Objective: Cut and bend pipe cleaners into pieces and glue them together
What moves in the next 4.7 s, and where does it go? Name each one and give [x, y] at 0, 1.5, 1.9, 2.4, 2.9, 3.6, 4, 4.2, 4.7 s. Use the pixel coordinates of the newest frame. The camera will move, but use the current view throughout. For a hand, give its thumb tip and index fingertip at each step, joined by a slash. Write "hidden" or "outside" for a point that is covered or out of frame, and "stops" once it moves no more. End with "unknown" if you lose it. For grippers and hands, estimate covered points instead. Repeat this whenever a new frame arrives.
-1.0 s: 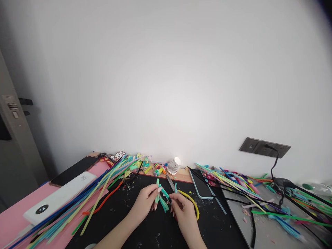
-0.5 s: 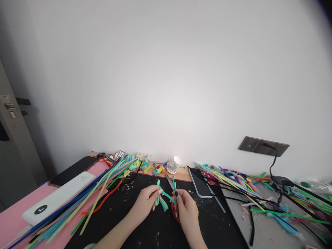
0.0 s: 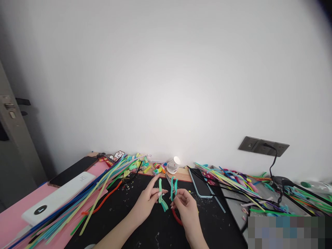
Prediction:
scissors with red and yellow handles: [181, 198] [181, 198] [181, 198] [181, 198] [181, 198] [180, 195] [179, 192] [178, 191] [180, 196]
folded teal pipe cleaner piece: [172, 189] [167, 192] [162, 198] [168, 200] [168, 197] [155, 182] [157, 182] [162, 187] [153, 183]
left hand: [160, 191]/[160, 175] [167, 198]/[166, 198] [165, 197]/[166, 198] [168, 203]/[166, 206] [166, 195]/[161, 207] [152, 182]/[156, 185] [157, 185]/[162, 186] [161, 188]/[165, 195] [155, 190]/[153, 190]
right hand: [174, 196]/[175, 195] [170, 198]/[169, 201] [171, 201]/[167, 200] [176, 201]/[171, 196] [175, 199]/[171, 191] [188, 207]/[184, 198] [189, 201]/[179, 190] [189, 201]/[180, 190] [177, 200]/[183, 203]

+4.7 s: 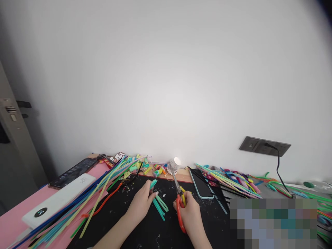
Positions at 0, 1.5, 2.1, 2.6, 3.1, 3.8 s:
scissors with red and yellow handles: [180, 197] [173, 215] [173, 213] stops
folded teal pipe cleaner piece: [154, 184] [148, 178] [156, 184] stops
left hand: [155, 192]/[153, 192] [149, 181]/[152, 184] [153, 187]/[158, 191] [155, 183]/[160, 186] [154, 181]/[159, 184] [155, 181]/[156, 191]
right hand: [177, 202]/[183, 204] [176, 204]/[170, 232] [176, 200]/[169, 228] [175, 199]/[162, 223] [174, 204]/[163, 224] [175, 201]/[166, 217]

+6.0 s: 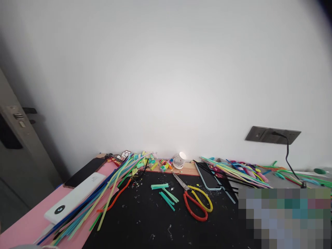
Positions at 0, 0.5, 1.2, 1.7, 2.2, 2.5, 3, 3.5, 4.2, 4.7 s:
light green pipe cleaner piece: [171, 195] [171, 195] [171, 195] [171, 185] stops
folded teal pipe cleaner piece: [160, 186] [160, 186] [162, 187] [162, 183] [168, 180] stops

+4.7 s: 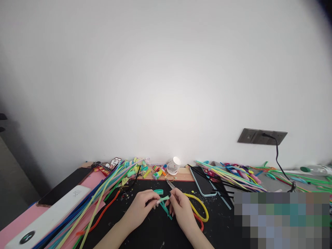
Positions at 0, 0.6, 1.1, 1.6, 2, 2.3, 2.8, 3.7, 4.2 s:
light green pipe cleaner piece: [164, 199] [157, 212] stops
light green pipe cleaner piece: hidden [162, 191] [162, 197] [162, 199] [159, 202] [159, 201] [161, 201] [162, 202] [161, 210]
left hand: [158, 198]/[161, 205] [156, 194]/[159, 200] [157, 197]/[160, 202] [161, 196]/[159, 199] [160, 193]/[156, 199] [160, 192]/[160, 198] [160, 191]/[160, 199] [164, 203]/[157, 210] [164, 214]/[157, 220]
right hand: [170, 192]/[171, 200] [168, 198]/[167, 192] [168, 194]/[170, 203] [166, 196]/[168, 206] [164, 196]/[166, 208] [163, 199]/[164, 204] [166, 200]/[167, 205] [167, 199]/[169, 206] [163, 203]/[166, 211]

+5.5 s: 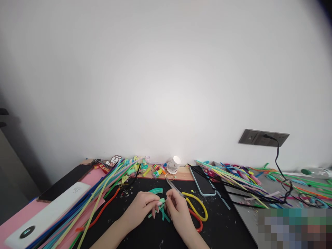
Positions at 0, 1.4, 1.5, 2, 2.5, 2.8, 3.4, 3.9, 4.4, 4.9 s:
light green pipe cleaner piece: [162, 201] [162, 202] [163, 202] [162, 202] [162, 200] [162, 200] [161, 200] [156, 195] [161, 200] [161, 199]
left hand: [161, 199]/[158, 214] [162, 201]/[161, 213] [161, 201]/[162, 211] [161, 202]/[161, 209] [160, 200]/[160, 207] [159, 200]/[159, 208] [159, 198]/[159, 207] [158, 191]/[157, 196] [159, 203]/[161, 202] [160, 200]/[160, 202]

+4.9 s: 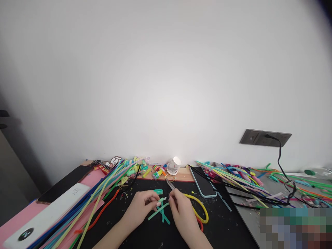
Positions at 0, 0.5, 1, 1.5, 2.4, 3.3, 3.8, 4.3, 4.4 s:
light green pipe cleaner piece: [158, 211] [158, 211] [158, 210] [162, 204] stops
light green pipe cleaner piece: [161, 201] [151, 187] [155, 194] hidden hidden hidden hidden hidden hidden
left hand: [159, 202]/[159, 204] [151, 188]/[151, 188] [154, 196]/[157, 195] [161, 204]/[165, 205] [160, 196]/[155, 205] [160, 194]/[157, 203] [161, 198]/[157, 207] [160, 195]/[157, 211] [160, 195]/[156, 210]
right hand: [173, 198]/[172, 202] [193, 210]/[187, 199] [169, 205]/[161, 209] [169, 203]/[161, 205] [164, 205]/[165, 210] [161, 205]/[161, 210] [163, 200]/[164, 215] [165, 199]/[168, 213] [165, 199]/[167, 213]

